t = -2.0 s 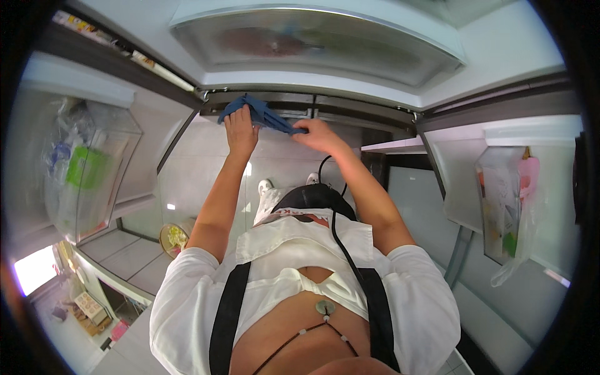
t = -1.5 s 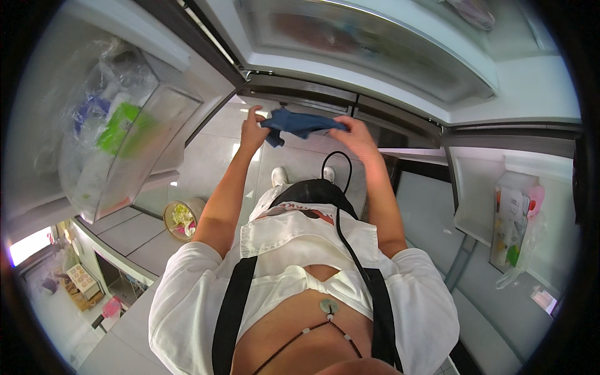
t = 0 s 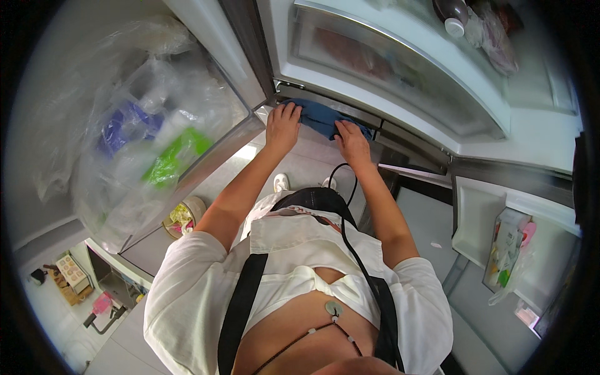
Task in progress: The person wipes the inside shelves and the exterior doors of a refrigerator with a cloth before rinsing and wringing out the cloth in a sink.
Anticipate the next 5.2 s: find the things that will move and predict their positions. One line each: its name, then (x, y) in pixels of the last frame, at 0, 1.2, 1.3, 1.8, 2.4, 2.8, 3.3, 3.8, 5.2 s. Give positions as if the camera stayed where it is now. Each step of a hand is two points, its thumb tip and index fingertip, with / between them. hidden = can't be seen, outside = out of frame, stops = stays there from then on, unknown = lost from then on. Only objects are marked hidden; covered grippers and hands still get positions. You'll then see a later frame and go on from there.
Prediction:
blue cloth: (321, 118) (338, 120) (324, 107) (318, 103) (337, 142) (265, 152) (225, 186) (241, 228) (432, 244)
plain steel refrigerator door: (117, 112) (117, 112) (117, 112) (117, 112) (117, 112) (117, 112) (117, 112) (74, 83) (427, 21)
steel refrigerator door with control panel: (516, 244) (516, 244) (516, 244) (516, 244) (516, 244) (516, 244) (516, 244) (516, 244) (549, 254)
left hand: (299, 124)/(298, 106) (318, 121)/(319, 106) (303, 110)/(300, 93) (310, 108)/(310, 93) (313, 143)/(311, 126) (256, 158)/(255, 134) (216, 202)/(214, 172) (231, 240)/(223, 219) (420, 244)/(444, 231)
right hand: (339, 135)/(340, 123) (360, 128)/(355, 117) (351, 120)/(345, 108) (350, 123)/(339, 112) (377, 150)/(373, 141) (376, 153)/(372, 148) (243, 189)/(216, 176) (204, 186)/(169, 168) (491, 262)/(509, 258)

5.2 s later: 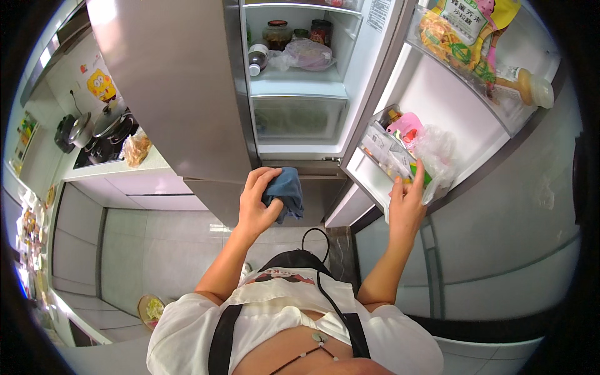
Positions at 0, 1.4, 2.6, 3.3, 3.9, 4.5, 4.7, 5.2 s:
blue cloth: (285, 192) (206, 180) (201, 145) (230, 172) (256, 111) (229, 105) (228, 154) (228, 127)
steel refrigerator door with control panel: (455, 108) (316, 68) (307, 73) stops
left hand: (275, 198)/(278, 172) (200, 184)/(203, 161) (197, 153)/(196, 134) (215, 178)/(222, 168) (191, 188)/(197, 185) (185, 187)/(190, 185) (186, 186)/(191, 183) (190, 185)/(194, 183)
right hand: (399, 182)/(419, 162) (288, 156)/(290, 141) (259, 123)/(260, 125) (228, 182)/(238, 158) (255, 129)/(250, 116) (233, 122)/(221, 116) (234, 163)/(222, 161) (235, 141)/(223, 137)

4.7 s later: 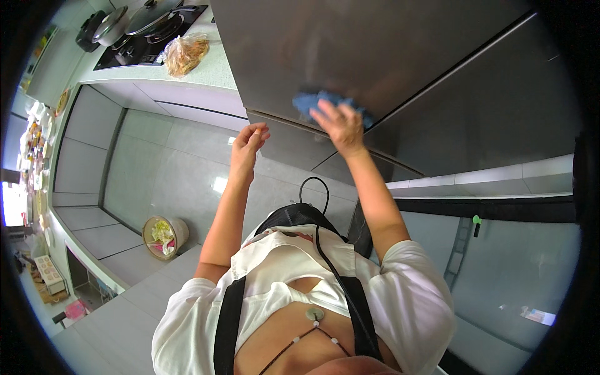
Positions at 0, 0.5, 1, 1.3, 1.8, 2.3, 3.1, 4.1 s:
blue cloth: (328, 107) (353, 82) (380, 117) (350, 119) (354, 121) (290, 104) (263, 41) (329, 137)
left hand: (259, 130)/(264, 125) (262, 129)/(265, 124) (241, 119)/(247, 116) (220, 107)/(226, 105) (247, 99)/(254, 100) (247, 97)/(253, 98) (201, 90)/(206, 89) (237, 114)/(242, 115)
right hand: (330, 120)/(319, 114) (353, 102)/(344, 93) (371, 128)/(380, 116) (342, 119)/(358, 118) (350, 124)/(365, 122) (302, 114)/(310, 104) (273, 61)/(253, 44) (337, 149)/(328, 137)

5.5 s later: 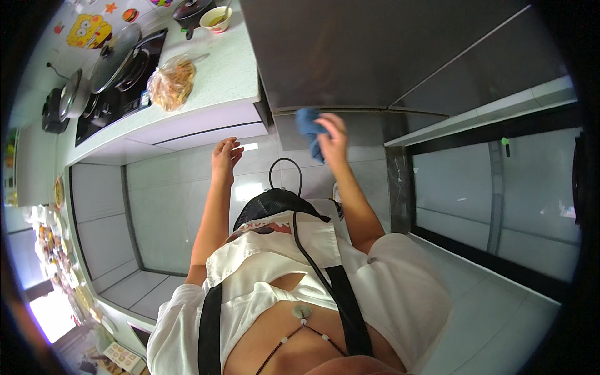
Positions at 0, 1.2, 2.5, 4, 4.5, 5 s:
blue cloth: (311, 130) (375, 78) (378, 106) (410, 105) (522, 79) (477, 56)
left hand: (230, 139)/(236, 138) (244, 129)/(249, 128) (291, 112)/(293, 113) (387, 89)/(386, 83) (425, 80)/(425, 75) (446, 58)/(452, 51)
right hand: (325, 134)/(318, 122) (366, 79)/(395, 74) (380, 110)/(391, 102) (409, 112)/(406, 107) (517, 80)/(531, 79) (477, 58)/(486, 52)

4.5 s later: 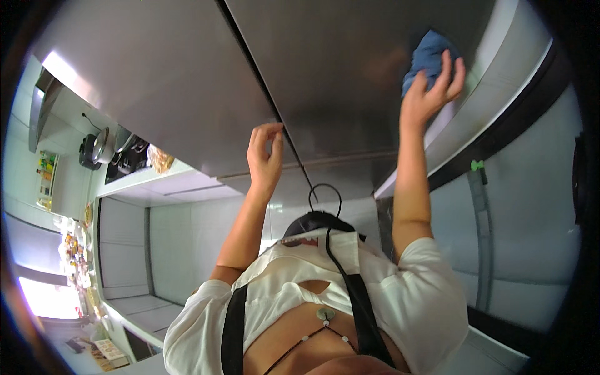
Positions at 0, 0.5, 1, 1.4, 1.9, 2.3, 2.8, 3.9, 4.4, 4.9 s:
blue cloth: (428, 62) (307, 81) (467, 8) (413, 116) (404, 156) (404, 146) (379, 162) (390, 165) (376, 167) (338, 177)
left hand: (278, 134)/(279, 128) (256, 111)/(256, 102) (275, 100)/(273, 88) (307, 126)/(308, 116) (297, 147)/(299, 142) (278, 167)/(278, 163) (272, 176)/(274, 174) (283, 179)/(285, 178) (288, 184)/(290, 183) (275, 192)/(277, 191)
right hand: (425, 68)/(442, 51) (323, 80)/(309, 69) outside (410, 116)/(432, 111) (406, 154)/(421, 151) (402, 142)/(414, 139) (380, 157)/(387, 155) (391, 163)/(403, 156) (375, 166)/(389, 153) (341, 167)/(349, 154)

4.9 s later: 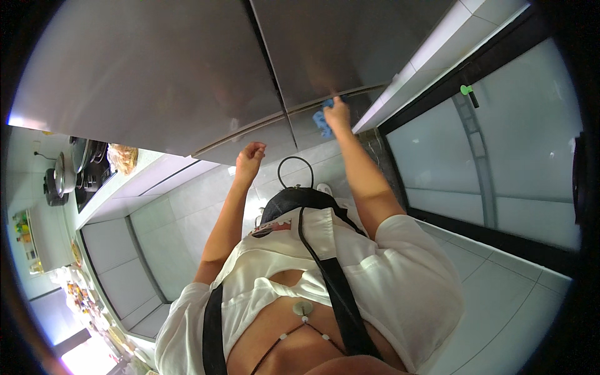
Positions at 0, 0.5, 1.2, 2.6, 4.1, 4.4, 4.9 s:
blue cloth: (324, 118) (289, 154) (334, 108) (359, 103) (344, 103) (363, 98) (329, 119)
left hand: (261, 149)/(263, 147) (247, 150)/(249, 149) (270, 150)/(272, 148) (268, 150)/(269, 149) (271, 151)/(273, 151) (259, 152)/(261, 152) (240, 170)/(243, 168)
right hand: (326, 107)/(331, 93) (291, 145)/(284, 133) (331, 105)/(337, 94) (357, 96)/(361, 90) (341, 111)/(338, 99) (362, 102)/(359, 91) (325, 112)/(324, 99)

